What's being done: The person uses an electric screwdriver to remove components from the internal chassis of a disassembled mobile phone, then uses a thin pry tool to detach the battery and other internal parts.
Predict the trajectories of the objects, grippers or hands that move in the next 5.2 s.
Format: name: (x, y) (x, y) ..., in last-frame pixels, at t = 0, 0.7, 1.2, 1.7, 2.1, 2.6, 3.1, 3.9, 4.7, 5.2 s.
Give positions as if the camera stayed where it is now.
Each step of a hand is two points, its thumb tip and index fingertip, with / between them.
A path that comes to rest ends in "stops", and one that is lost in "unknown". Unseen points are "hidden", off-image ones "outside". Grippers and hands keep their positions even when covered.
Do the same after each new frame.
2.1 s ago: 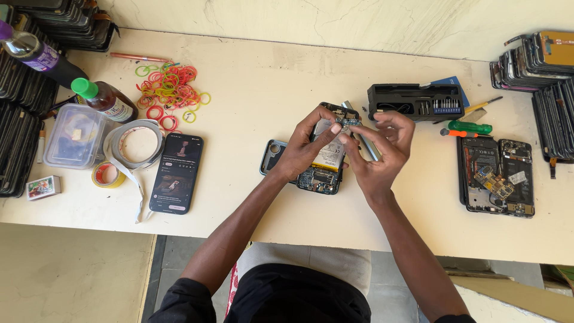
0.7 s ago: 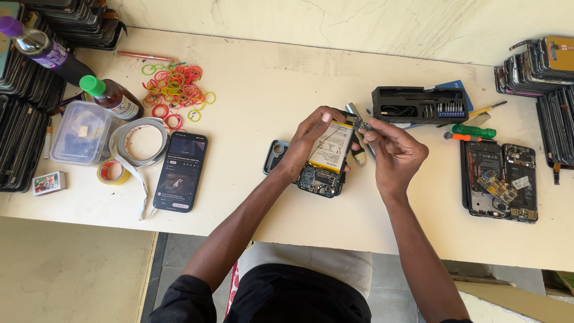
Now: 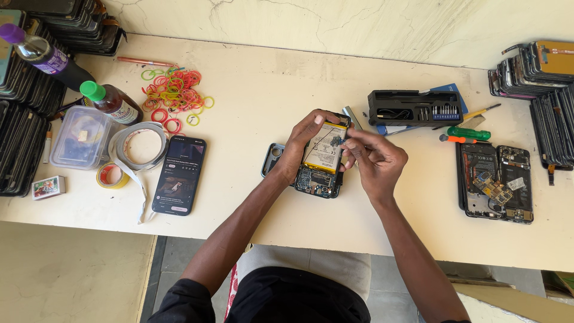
small blue circuit board: (338, 141) (342, 133) (341, 133) (342, 134) (355, 133) (333, 128) (329, 123) (327, 127) (327, 128) (330, 133)
pry tool with dark flat handle: (352, 152) (352, 152) (352, 152) (352, 152) (352, 152) (352, 152) (368, 119) (362, 166) (373, 163) (357, 173)
left hand: (319, 115)/(337, 123) (332, 131)/(328, 133) (332, 131)/(329, 132) (332, 132)/(333, 133) (336, 134)/(342, 133) (334, 135)/(332, 142) (331, 130)/(329, 135) (329, 130)/(320, 138) stops
right hand: (351, 142)/(351, 133) (352, 141)/(353, 128) (352, 141)/(353, 128) (351, 141)/(354, 130) (365, 131)/(363, 119) (357, 130)/(361, 117) (372, 126)/(371, 125) (347, 146)/(346, 140) (354, 137)/(356, 131) (340, 152)/(341, 150)

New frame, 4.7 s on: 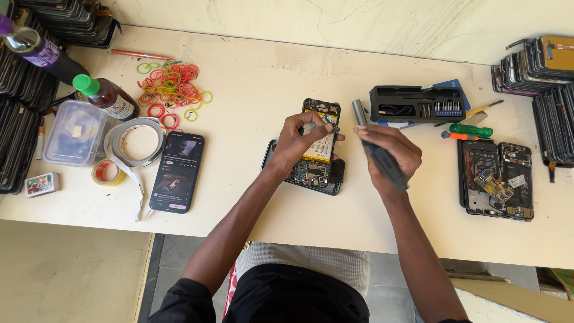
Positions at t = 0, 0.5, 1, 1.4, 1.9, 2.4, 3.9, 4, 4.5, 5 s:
opened phone chassis with yellow-edged battery: (317, 144) (319, 144) (319, 144) (321, 144) (322, 152) (321, 154) (323, 151) (323, 151) (318, 147) (306, 135)
small blue circuit board: (330, 124) (332, 130) (334, 131) (334, 130) (333, 131) (333, 131) (344, 130) (344, 133) (336, 122) (311, 102)
pry tool with dark flat handle: (384, 163) (367, 174) (367, 173) (369, 171) (359, 176) (351, 177) (396, 143) (395, 142) (402, 131) (390, 137)
left hand: (332, 126)/(324, 136) (333, 131)/(324, 139) (334, 132)/(326, 139) (334, 133)/(327, 140) (333, 132)/(324, 141) (333, 133)/(324, 141) (341, 137)/(342, 139) (342, 141)/(342, 145) (335, 128)/(336, 133) (315, 108)/(315, 116)
right hand: (357, 134)/(360, 127) (343, 149)/(345, 147) (343, 150)/(345, 146) (343, 149)/(344, 146) (340, 154)/(340, 147) (336, 155)/(336, 149) (363, 130)/(375, 130) (363, 131)/(374, 130) (388, 122)/(393, 122) (362, 134)/(370, 131)

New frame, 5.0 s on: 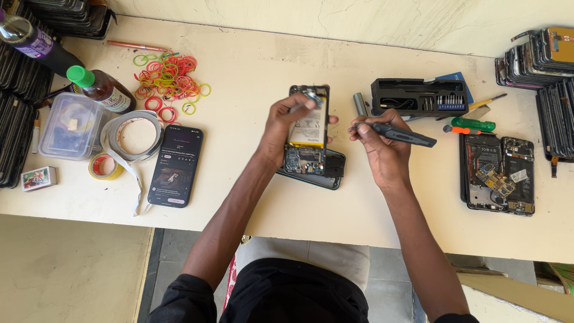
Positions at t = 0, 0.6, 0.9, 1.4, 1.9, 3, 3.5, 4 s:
opened phone chassis with yellow-edged battery: (307, 130) (290, 113) (307, 128) (319, 140) (306, 128) (278, 109) (310, 106) (324, 161)
small blue circuit board: (311, 96) (281, 81) (314, 97) (352, 118) (352, 129) (314, 158) hidden hidden
pry tool with dark flat handle: (396, 134) (355, 147) (386, 135) (394, 139) (389, 144) (329, 166) (378, 131) (383, 126)
left hand: (316, 103)/(316, 110) (279, 86)/(291, 80) (315, 109)/(314, 113) (337, 117)/(342, 115) (295, 89)/(296, 70) (233, 84)/(255, 58) (246, 92)/(273, 56) (343, 152)/(353, 141)
right hand: (363, 129)/(372, 126) (326, 148)/(331, 145) (370, 122)/(354, 136) (359, 130)/(362, 119) (356, 129)/(361, 126) (330, 166)/(317, 157) (352, 130)/(347, 122) (360, 128)/(357, 128)

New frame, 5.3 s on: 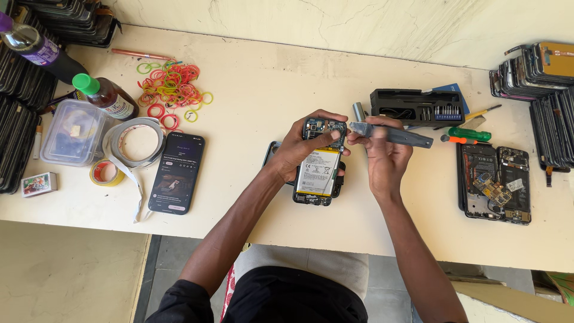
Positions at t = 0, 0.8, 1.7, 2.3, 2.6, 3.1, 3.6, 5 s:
pry tool with dark flat handle: (391, 135) (385, 139) (388, 139) (386, 140) (386, 144) (387, 136) (385, 132) (374, 138)
left hand: (339, 134)/(346, 123) (343, 140)/(349, 131) (344, 145)/(348, 128) (343, 144)/(347, 130) (344, 145)/(348, 129) (346, 148)/(348, 135) (345, 147)/(349, 135) (339, 138)/(343, 124)
right hand: (379, 129)/(370, 121) (356, 136)/(362, 126) (358, 135)/(365, 126) (356, 138)/(365, 128) (355, 140)/(365, 129) (356, 138)/(361, 128) (358, 138)/(361, 128) (347, 140)/(349, 142)

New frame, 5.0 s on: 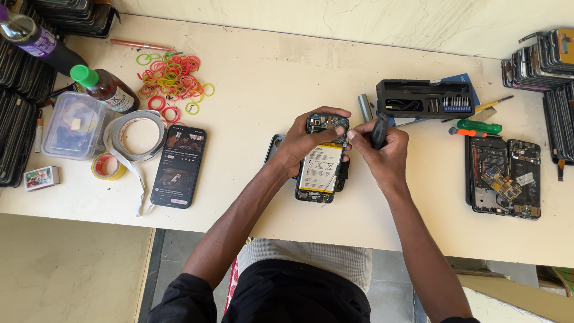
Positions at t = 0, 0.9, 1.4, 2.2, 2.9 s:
opened phone chassis with yellow-edged battery: (321, 159) (322, 178) (321, 166) (318, 162) (314, 157)
pry tool with dark flat handle: (379, 132) (403, 131) (390, 140) (373, 152) (396, 133)
thin antenna cable: (334, 175) (338, 120) (351, 156) (344, 112) (360, 168)
left hand: (344, 131)/(348, 117) (357, 152)/(363, 158) (343, 126)/(351, 132) (342, 126)/(348, 129) (315, 99)/(341, 119)
right hand: (352, 133)/(354, 136) (383, 133)/(382, 132) (364, 133)/(370, 115) (342, 145)/(353, 138) (378, 138)/(376, 144)

